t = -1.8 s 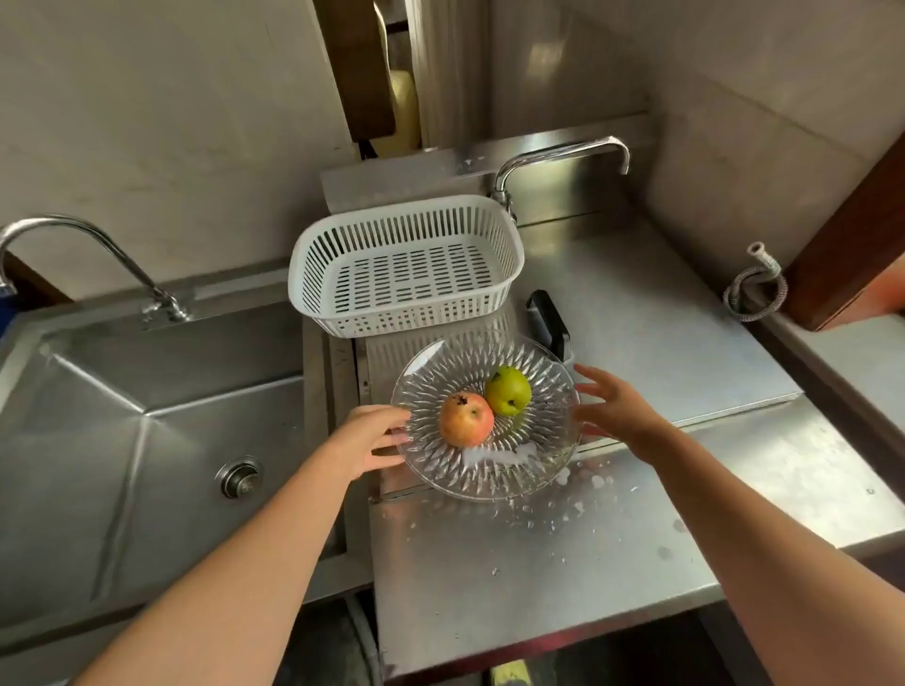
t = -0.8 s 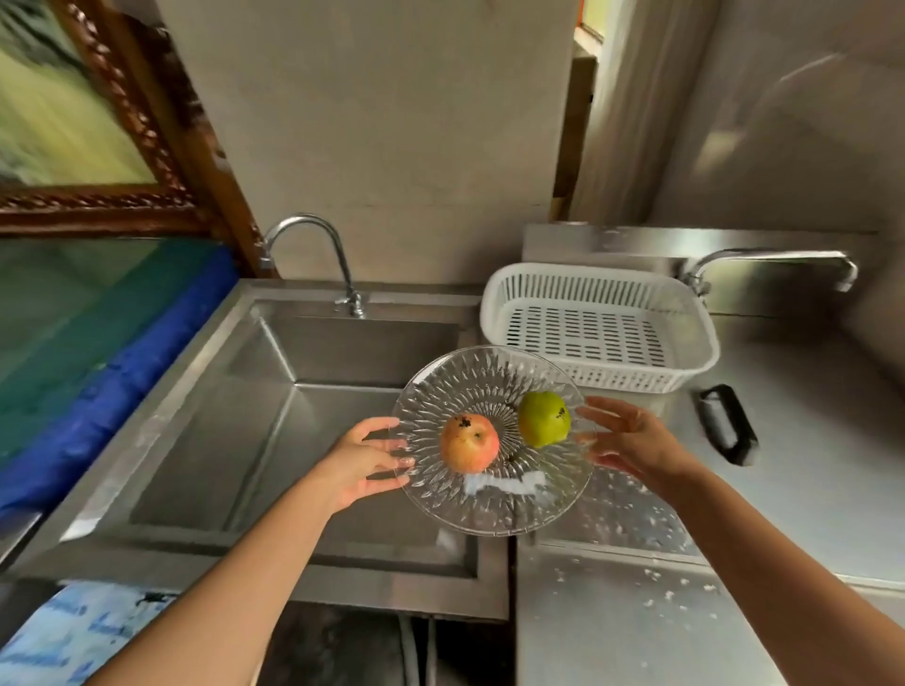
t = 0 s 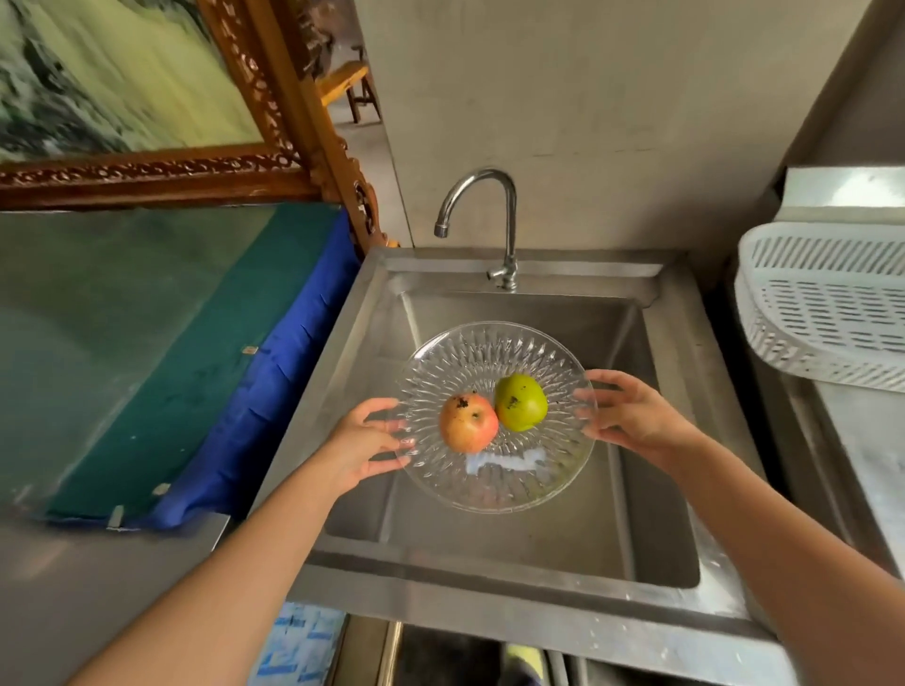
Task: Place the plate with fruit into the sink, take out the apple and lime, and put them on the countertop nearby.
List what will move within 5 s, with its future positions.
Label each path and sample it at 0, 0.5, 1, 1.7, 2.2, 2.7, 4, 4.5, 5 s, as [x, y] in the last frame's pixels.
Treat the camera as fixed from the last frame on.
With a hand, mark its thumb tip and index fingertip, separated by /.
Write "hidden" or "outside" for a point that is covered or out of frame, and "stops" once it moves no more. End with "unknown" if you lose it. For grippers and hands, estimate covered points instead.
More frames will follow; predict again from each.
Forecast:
clear patterned glass plate: [495, 416] [487, 417] [503, 449] stops
red-yellow apple: [468, 423] [469, 424] [488, 454] [488, 458] [484, 451] [391, 333] [162, 383] [144, 385] [144, 385]
green lime: [520, 402] [507, 406] [517, 441] [519, 443] [521, 443] [433, 317] [218, 348] stops
left hand: [400, 450]/[404, 404] [426, 440]/[428, 413] [450, 460]/[452, 439] [487, 462]/[468, 433] [494, 459]/[485, 448] [399, 342]/[384, 327] [176, 380]/[139, 370] [168, 384]/[103, 381] [348, 339]/[333, 323]
right hand: [592, 431]/[581, 384] [549, 436]/[545, 405] [554, 471]/[557, 440] [523, 458]/[525, 424] [519, 455]/[525, 431] [421, 330]/[433, 298] [211, 363]/[219, 329] [230, 352]/[236, 316] [380, 324]/[382, 304]

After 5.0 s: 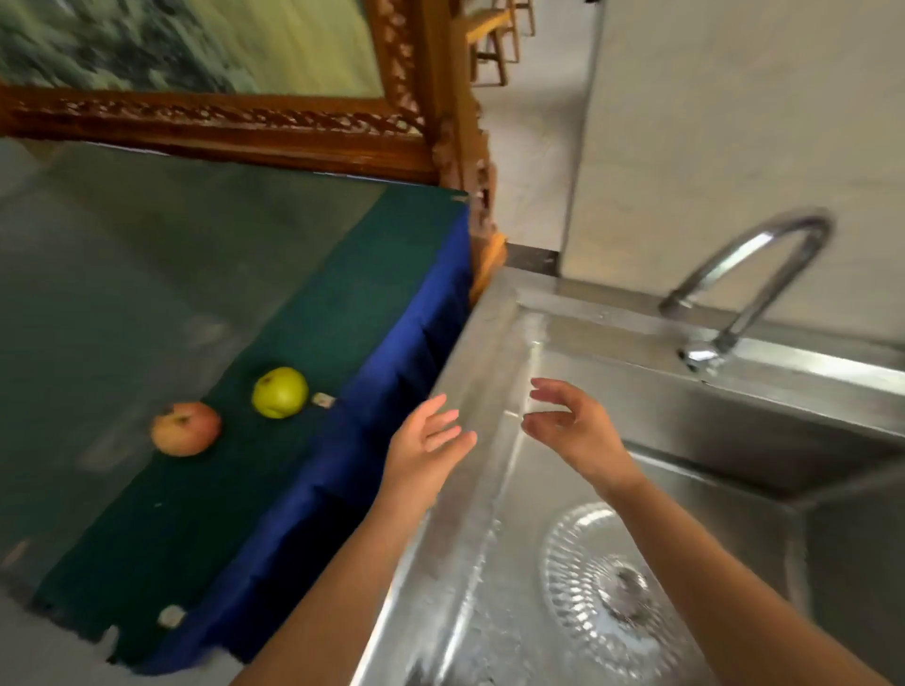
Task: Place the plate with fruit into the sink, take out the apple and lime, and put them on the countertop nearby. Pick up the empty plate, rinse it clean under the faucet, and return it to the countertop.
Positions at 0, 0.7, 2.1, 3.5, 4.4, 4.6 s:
clear patterned glass plate: [622, 588] [622, 588] [606, 476] [649, 441] [648, 438] [655, 434]
left hand: [470, 442]/[449, 402] [560, 573]/[537, 552] [533, 489]/[527, 454] [559, 445]/[566, 415] [559, 467]/[557, 437] [567, 473]/[565, 447]
right hand: [522, 426]/[527, 388] [703, 626]/[709, 591] [728, 400]/[721, 400] [595, 498]/[586, 442] [770, 432]/[756, 388] [773, 403]/[763, 356]

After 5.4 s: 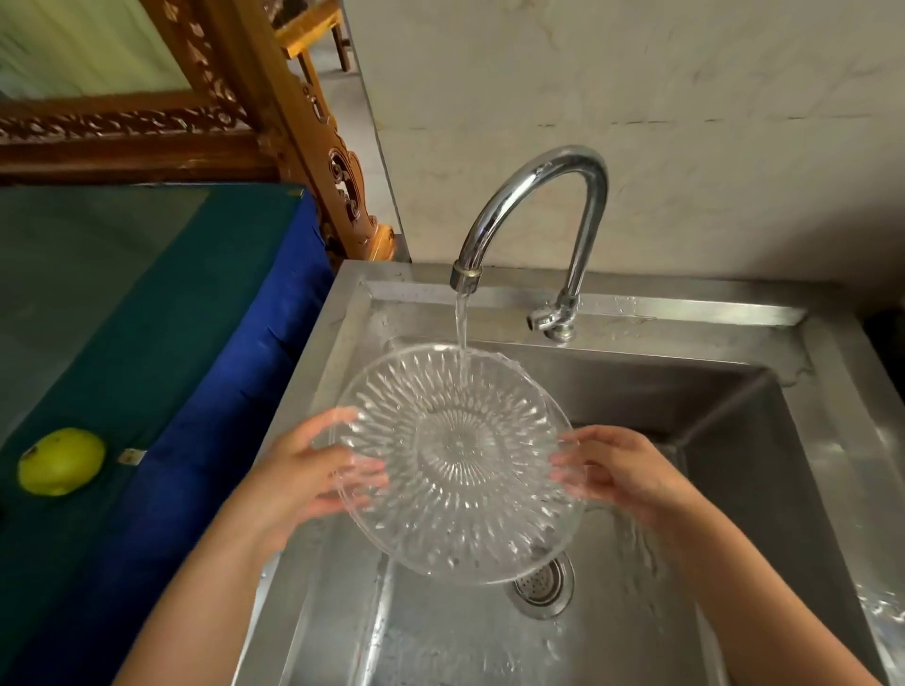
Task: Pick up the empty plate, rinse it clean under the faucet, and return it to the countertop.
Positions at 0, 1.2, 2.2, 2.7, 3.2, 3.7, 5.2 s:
left hand: [360, 456]/[367, 409] [394, 449]/[396, 394] unknown
right hand: [565, 456]/[556, 444] [546, 444]/[545, 426] unknown

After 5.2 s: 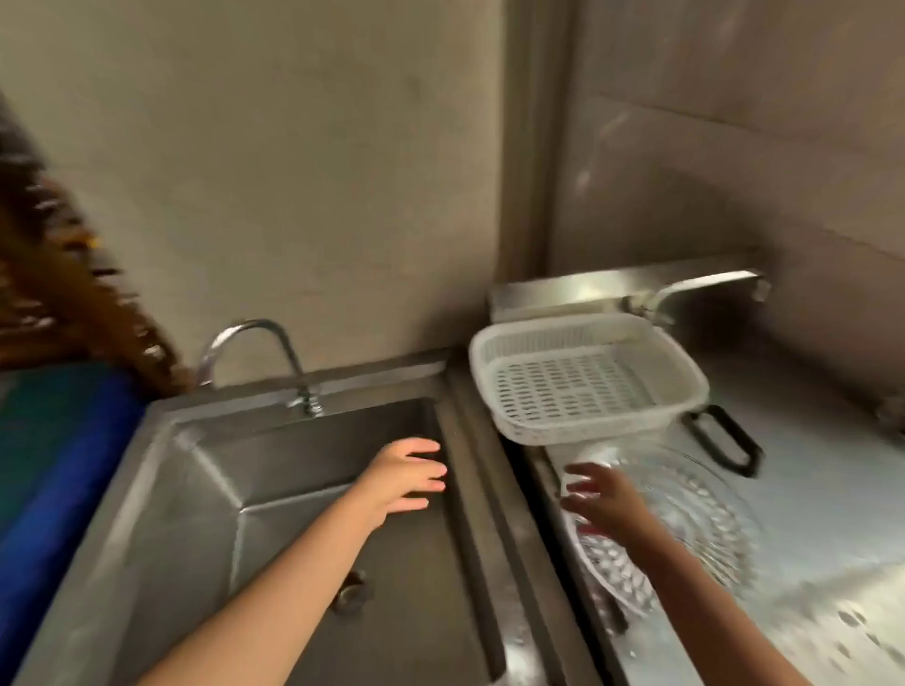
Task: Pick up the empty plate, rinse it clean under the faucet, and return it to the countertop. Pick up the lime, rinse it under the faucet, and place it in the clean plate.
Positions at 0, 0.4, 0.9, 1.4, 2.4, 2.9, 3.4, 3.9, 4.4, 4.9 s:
green lime: outside outside outside outside [221, 456] [219, 448] [213, 443] [207, 439] [204, 430] [209, 420]
chrome faucet handle: [297, 403] [297, 403] [297, 403] [292, 404] [284, 407] [278, 404] [262, 397] [252, 395] stops
left hand: [445, 469]/[443, 449] [16, 626]/[11, 614] outside outside [232, 464]/[219, 446] [229, 458]/[212, 437] [226, 451]/[209, 431] [215, 439]/[209, 426] [198, 423]/[217, 427] [196, 408]/[214, 423]
right hand: [564, 506]/[563, 475] [214, 546]/[210, 517] outside outside [291, 417]/[295, 422] [283, 417]/[285, 420] [266, 405]/[264, 410] [214, 429]/[198, 423] [192, 440]/[189, 420] [208, 442]/[211, 404]

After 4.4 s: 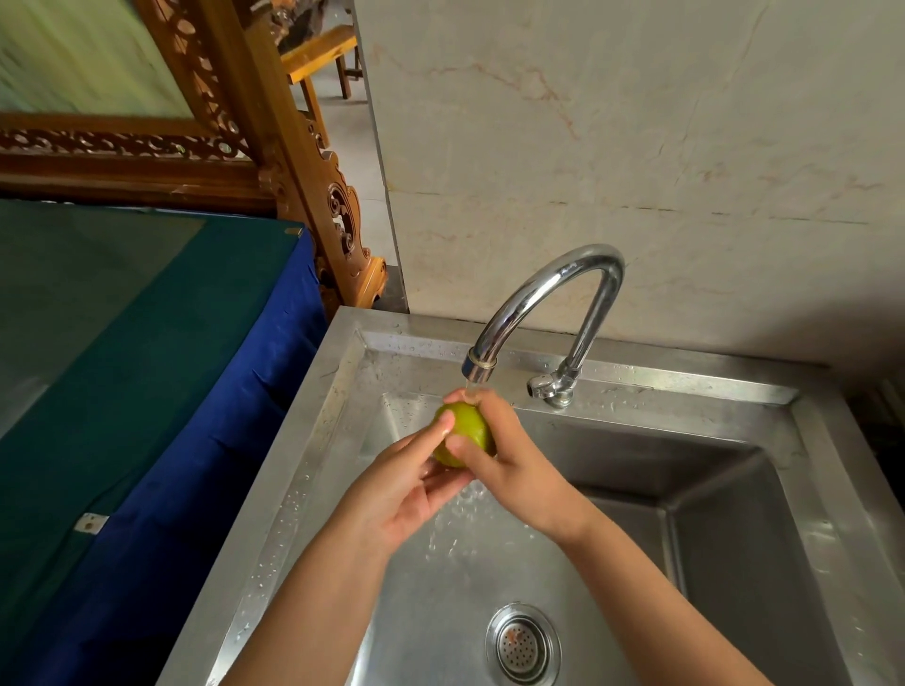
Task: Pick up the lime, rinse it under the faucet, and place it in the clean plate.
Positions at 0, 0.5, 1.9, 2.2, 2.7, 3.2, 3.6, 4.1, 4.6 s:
green lime: [461, 433] [471, 415] [474, 436] [479, 445] [846, 634] hidden hidden hidden hidden
left hand: [454, 415]/[473, 422] [455, 386]/[466, 412] [459, 426]/[463, 429] [468, 432]/[469, 430] [790, 619]/[796, 535] outside unknown
right hand: [442, 448]/[440, 403] [465, 459]/[478, 385] [545, 403]/[553, 401] [542, 423]/[551, 422] [829, 671]/[863, 585] unknown

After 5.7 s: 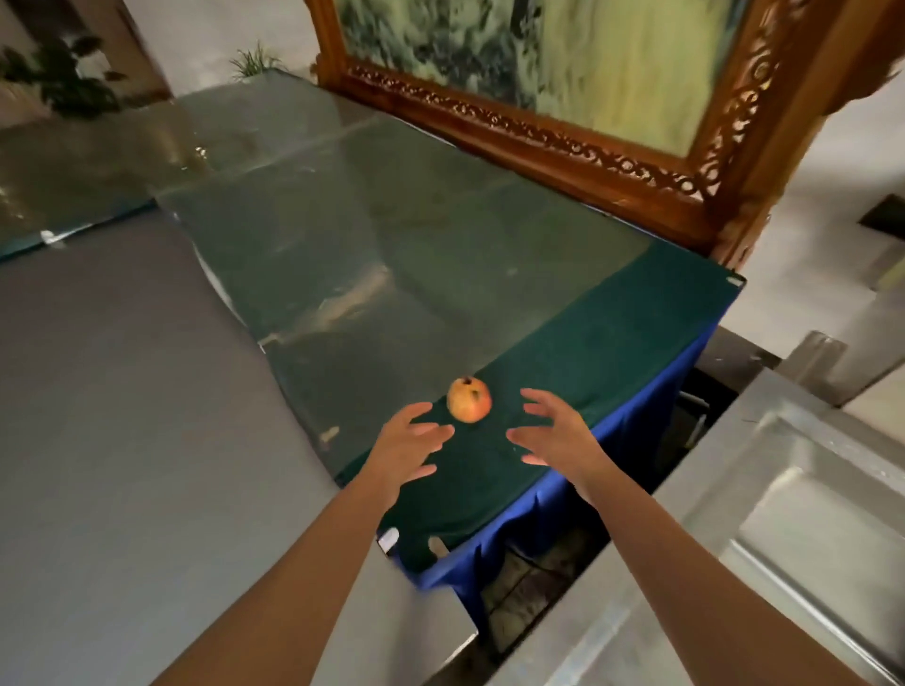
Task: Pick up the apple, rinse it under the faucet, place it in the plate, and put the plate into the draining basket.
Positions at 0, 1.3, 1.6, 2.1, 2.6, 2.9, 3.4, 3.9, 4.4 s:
red-yellow apple: [468, 400] outside outside outside outside outside outside outside outside
left hand: [451, 422]/[434, 401] outside outside outside outside outside outside outside outside
right hand: [503, 427]/[514, 389] outside outside outside outside outside outside outside outside

